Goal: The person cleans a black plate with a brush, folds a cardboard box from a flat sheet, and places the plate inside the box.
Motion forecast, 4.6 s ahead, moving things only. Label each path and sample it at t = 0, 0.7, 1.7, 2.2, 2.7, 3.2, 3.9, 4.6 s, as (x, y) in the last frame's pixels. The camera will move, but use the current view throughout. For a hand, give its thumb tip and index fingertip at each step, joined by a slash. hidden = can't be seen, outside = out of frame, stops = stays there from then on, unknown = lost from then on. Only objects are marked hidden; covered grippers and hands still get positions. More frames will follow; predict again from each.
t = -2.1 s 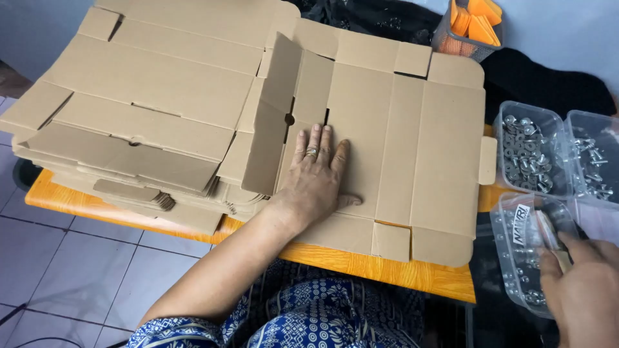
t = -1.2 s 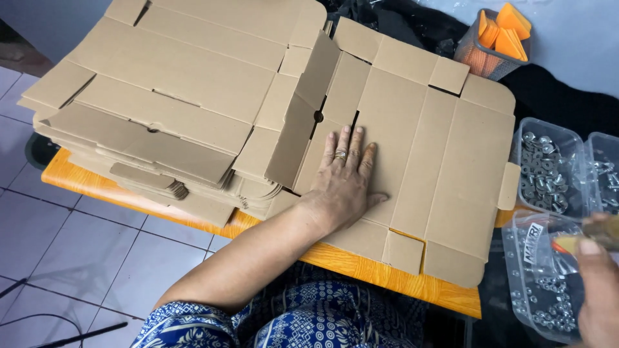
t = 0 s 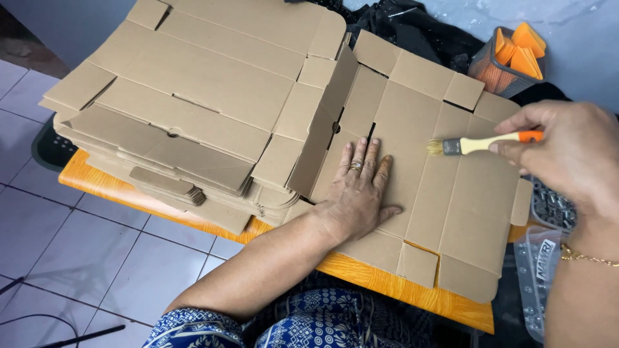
flat cardboard box blank: (410, 166) (411, 163) (422, 118) (429, 112) (434, 118) (433, 123) (411, 181) (416, 163)
paintbrush with orange-tipped handle: (482, 144) (428, 200) (391, 141) (392, 136) (397, 140) (399, 146) (413, 158) (409, 169)
left hand: (404, 207)/(389, 155) (414, 198)/(384, 145) (380, 139)/(371, 118) (372, 136)/(366, 117) (406, 135)/(368, 116) (405, 72)/(384, 82) (380, 125)/(372, 123) (351, 138)/(350, 108)
right hand: (495, 149)/(499, 135) (444, 204)/(428, 197) (385, 160)/(382, 137) (385, 155)/(380, 134) (389, 152)/(388, 144) (390, 153)/(386, 139) (421, 171)/(410, 153) (396, 191)/(398, 173)

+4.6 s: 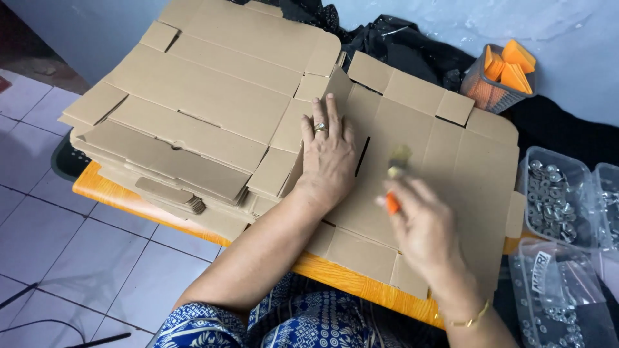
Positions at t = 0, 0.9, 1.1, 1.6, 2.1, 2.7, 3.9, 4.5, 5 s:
flat cardboard box blank: (408, 172) (407, 175) (401, 185) (405, 176) (399, 178) (409, 181) (409, 180) stops
paintbrush with orange-tipped handle: (396, 178) (489, 138) (393, 156) (415, 118) (390, 94) (497, 130) (447, 215) (381, 265) (400, 276)
left hand: (345, 149)/(343, 120) (336, 152)/(336, 108) (333, 151)/(334, 112) (336, 150)/(337, 115) (334, 151)/(336, 117) (333, 162)/(337, 124) (329, 162)/(334, 133) (343, 145)/(318, 92) (311, 138)/(316, 128)
right hand: (383, 200)/(385, 182) (486, 141)/(490, 130) (398, 159)/(395, 146) (421, 122)/(422, 111) (394, 101)/(393, 90) (497, 131)/(503, 128) (428, 237)/(438, 219) (386, 284)/(381, 265) (407, 289)/(398, 272)

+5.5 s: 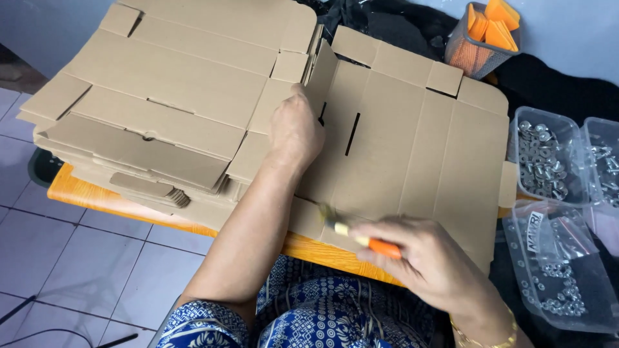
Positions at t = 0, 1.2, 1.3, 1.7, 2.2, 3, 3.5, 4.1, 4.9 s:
paintbrush with orange-tipped handle: (354, 234) (525, 236) (458, 236) (459, 201) (487, 145) (417, 76) (434, 68) (505, 137) (432, 222)
left hand: (299, 126)/(302, 104) (302, 129)/(304, 107) (301, 129)/(304, 109) (304, 130)/(305, 107) (307, 130)/(309, 107) (311, 127)/(308, 108) (314, 128)/(308, 110) (308, 128)/(308, 110) (306, 129)/(304, 109)
right hand: (360, 259)/(351, 234) (529, 251)/(532, 229) (461, 268)/(457, 234) (455, 219)/(461, 202) (482, 150)/(488, 141) (423, 85)/(423, 70) (438, 69)/(438, 58) (509, 142)/(508, 132) (425, 237)/(430, 223)

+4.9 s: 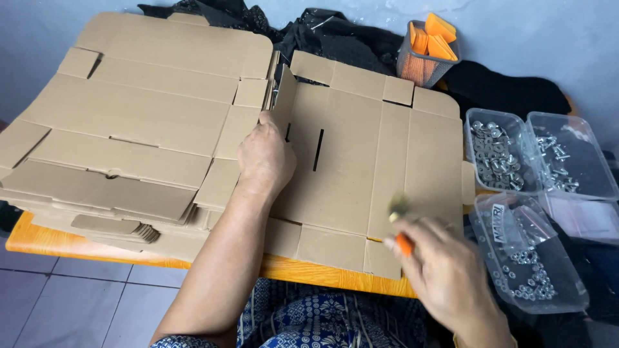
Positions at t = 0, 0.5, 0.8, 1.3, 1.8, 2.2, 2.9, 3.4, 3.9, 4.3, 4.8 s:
paintbrush with orange-tipped handle: (399, 227) (380, 288) (454, 241) (429, 251) (338, 266) (357, 210) (420, 290) (420, 265) (429, 249) (346, 269) (420, 256)
left hand: (275, 151)/(271, 132) (277, 150)/(270, 128) (277, 149)/(271, 129) (277, 149)/(271, 129) (279, 146)/(272, 129) (277, 149)/(274, 130) (293, 147)/(273, 117) (296, 149)/(266, 110) (292, 142)/(271, 112) (273, 143)/(271, 126) (257, 128)/(258, 118)
right hand: (394, 242)/(398, 228) (380, 308)/(379, 288) (451, 252)/(458, 237) (425, 264)/(431, 247) (334, 297)/(335, 267) (352, 238)/(352, 210) (435, 307)/(419, 301) (427, 290)/(425, 269) (434, 268)/(436, 250) (359, 295)/(353, 271) (430, 277)/(429, 257)

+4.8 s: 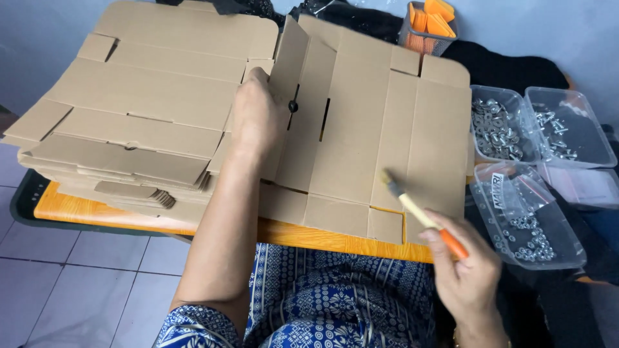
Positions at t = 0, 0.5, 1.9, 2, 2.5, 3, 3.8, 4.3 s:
flat cardboard box blank: (368, 130) (351, 95) (361, 127) (361, 127) (359, 135) (366, 133) stops
paintbrush with orange-tipped handle: (421, 215) (476, 220) (398, 246) (405, 250) (413, 238) (425, 228) (410, 230) (433, 202)
left hand: (265, 103)/(266, 94) (267, 98)/(257, 98) (269, 115)/(281, 101) (266, 118)/(277, 106) (286, 173)/(270, 165) (316, 179)/(290, 174) (356, 247)/(355, 178) (362, 253)/(366, 186)
right hand: (430, 233)/(429, 215) (487, 217)/(484, 198) (416, 231)/(382, 199) (426, 235)/(393, 199) (422, 244)/(397, 215) (400, 240)/(399, 207) (416, 230)/(405, 226) (452, 218)/(445, 196)

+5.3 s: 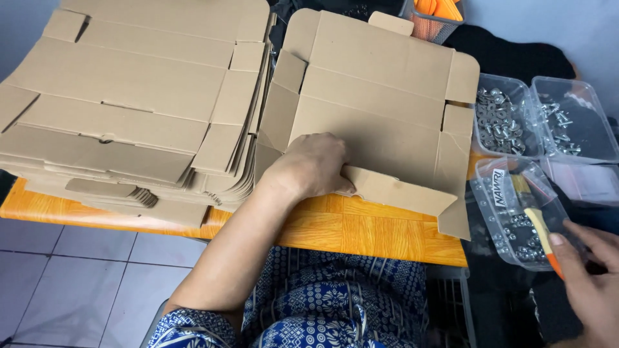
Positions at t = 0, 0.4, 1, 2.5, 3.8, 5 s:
flat cardboard box blank: (372, 118) (375, 119) (379, 115) (375, 106) (377, 104) (380, 99)
left hand: (351, 195)/(337, 175) (354, 192)/(343, 184) (349, 182)/(343, 178) (362, 161)/(344, 153) (304, 235)/(295, 123) (293, 116)/(270, 132)
right hand: (555, 234)/(569, 219) (458, 216)/(470, 192) (462, 243)/(462, 201) (441, 186)/(449, 175) (474, 171)/(486, 169) (475, 176)/(483, 163)

